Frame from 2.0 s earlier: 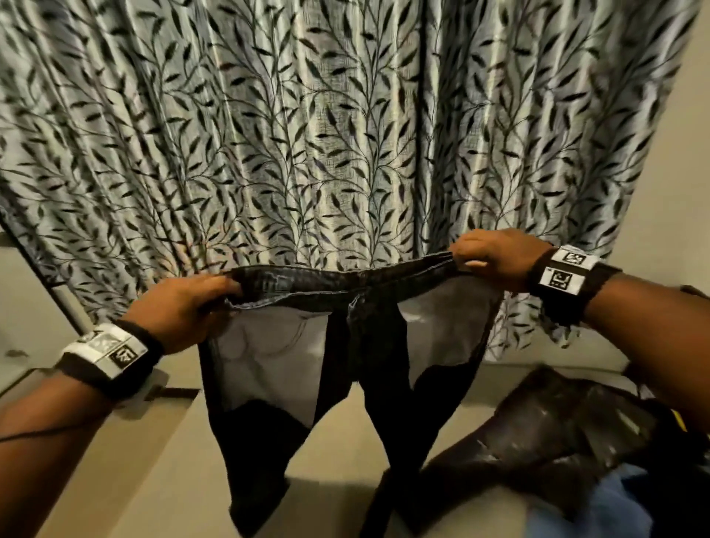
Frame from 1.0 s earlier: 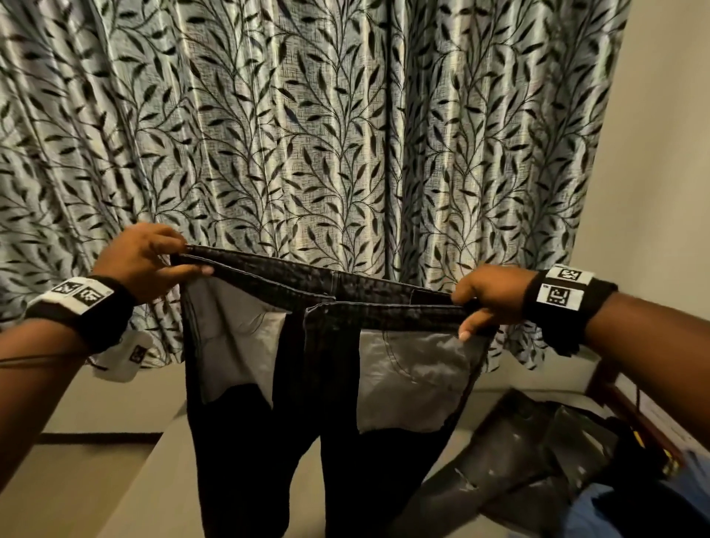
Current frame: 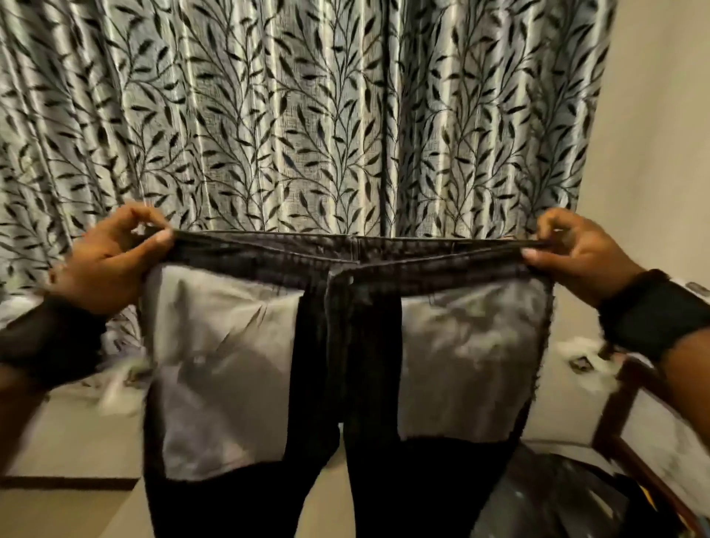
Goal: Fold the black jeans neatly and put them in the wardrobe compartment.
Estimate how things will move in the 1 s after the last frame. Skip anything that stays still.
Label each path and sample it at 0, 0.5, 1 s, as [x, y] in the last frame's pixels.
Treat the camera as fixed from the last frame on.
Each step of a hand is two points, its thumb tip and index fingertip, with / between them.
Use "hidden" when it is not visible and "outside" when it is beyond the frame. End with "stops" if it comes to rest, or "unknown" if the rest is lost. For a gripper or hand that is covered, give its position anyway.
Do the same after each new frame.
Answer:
plain black jeans: [344, 405] [329, 440] [348, 372]
left hand: [189, 228]/[179, 230] [354, 201]/[352, 218] [305, 237]/[287, 216]
right hand: [507, 257]/[534, 244] [347, 225]/[349, 212] [383, 190]/[386, 150]

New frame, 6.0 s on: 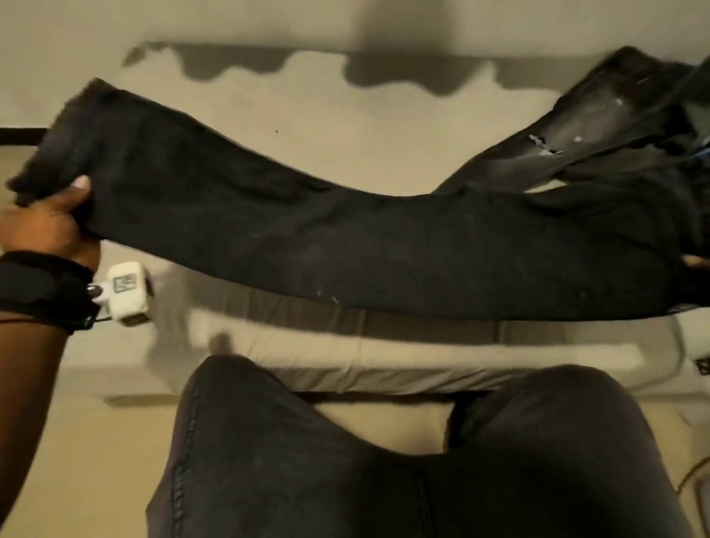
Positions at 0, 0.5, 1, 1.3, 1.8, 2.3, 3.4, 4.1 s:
plain black jeans: hidden [377, 301] [356, 291] [360, 291] [360, 291] [360, 291] [462, 286] [456, 286]

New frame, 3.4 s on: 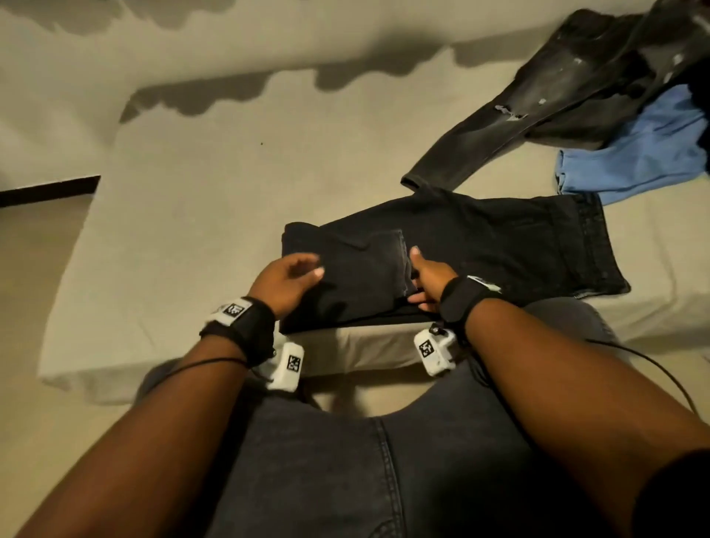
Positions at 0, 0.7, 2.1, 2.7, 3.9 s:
plain black jeans: [438, 246] [435, 248] [444, 252] [438, 250] [473, 239]
left hand: [320, 274]/[319, 262] [337, 267]/[329, 260] [381, 274]/[367, 238] [388, 297]/[366, 234] [427, 250]/[429, 231]
right hand: [408, 248]/[402, 271] [435, 262]/[453, 268] [449, 248]/[471, 219] [407, 271]/[431, 217] [444, 275]/[445, 250]

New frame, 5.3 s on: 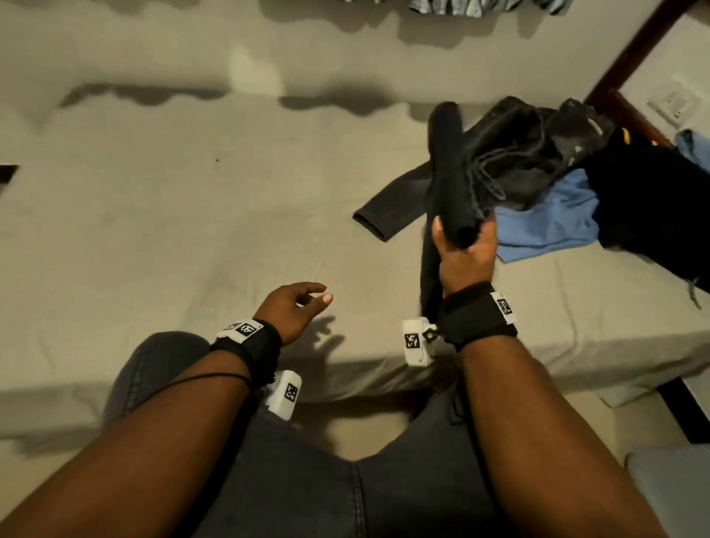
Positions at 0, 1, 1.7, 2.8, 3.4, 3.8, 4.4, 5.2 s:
plain black jeans: [449, 194] [330, 306] [336, 324] [340, 327] [331, 318] stops
left hand: [329, 294]/[328, 293] [278, 331]/[261, 315] [301, 353]/[292, 359] [289, 251]/[281, 262] [327, 334]/[323, 261] [329, 325]/[325, 262] [325, 405]/[327, 328] [289, 387]/[331, 368]
right hand: [435, 220]/[463, 199] [368, 354]/[381, 343] [387, 335]/[395, 329] [393, 267]/[401, 277] [329, 329]/[339, 262] [329, 312]/[343, 257] [327, 391]/[324, 314] [344, 376]/[361, 335]

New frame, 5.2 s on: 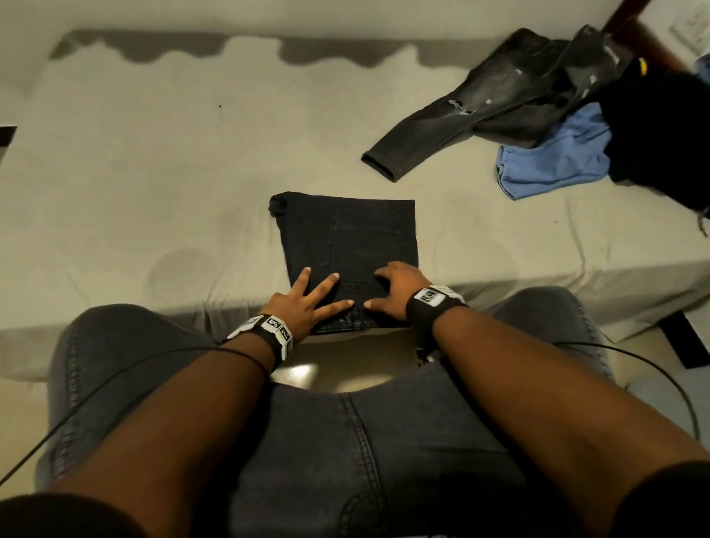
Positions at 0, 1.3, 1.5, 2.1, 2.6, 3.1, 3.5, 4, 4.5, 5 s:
plain black jeans: [349, 257] [344, 235] [350, 229] [362, 222] [346, 223] [339, 227] [340, 227] [342, 249] [345, 250] [343, 261]
left hand: [313, 315]/[352, 295] [284, 240]/[294, 214] [293, 267]/[293, 213] [278, 161]/[284, 163] [303, 236]/[283, 228] [273, 235]/[264, 247] [283, 248]/[266, 255] [280, 276]/[263, 281] [307, 223]/[297, 217] [312, 181]/[300, 188]
right hand: [364, 303]/[378, 268] [382, 287]/[394, 238] [394, 247]/[399, 224] [415, 183]/[408, 159] [383, 233]/[394, 234] [384, 229]/[390, 226] [372, 260]/[389, 259] [389, 287]/[406, 276] [380, 230]/[392, 224] [392, 191]/[398, 191]

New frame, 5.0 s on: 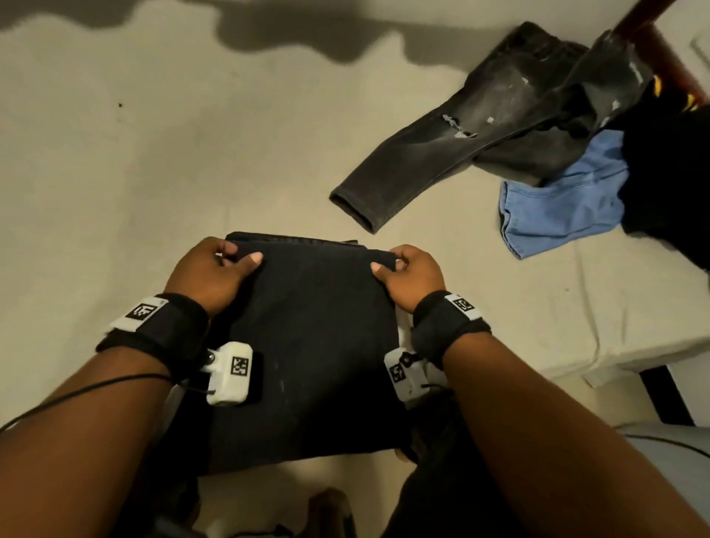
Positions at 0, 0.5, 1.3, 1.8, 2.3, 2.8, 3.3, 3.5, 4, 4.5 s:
plain black jeans: [305, 346] [296, 330] [295, 334] [294, 353] [279, 359] [287, 352] [298, 327] [304, 324] outside hidden
left hand: [258, 251]/[241, 258] [227, 243]/[229, 248] [222, 351]/[203, 361] [213, 420]/[196, 410] [186, 481]/[148, 461] [195, 394]/[169, 357] [260, 332]/[234, 327] [265, 337]/[242, 333] unknown
right hand: [374, 263]/[382, 259] [361, 239]/[365, 257] [364, 326]/[373, 334] [385, 390]/[391, 382] [387, 430]/[397, 379] [359, 386]/[375, 340] [339, 320]/[355, 317] [355, 322]/[368, 313] [218, 123]/[279, 128] unknown

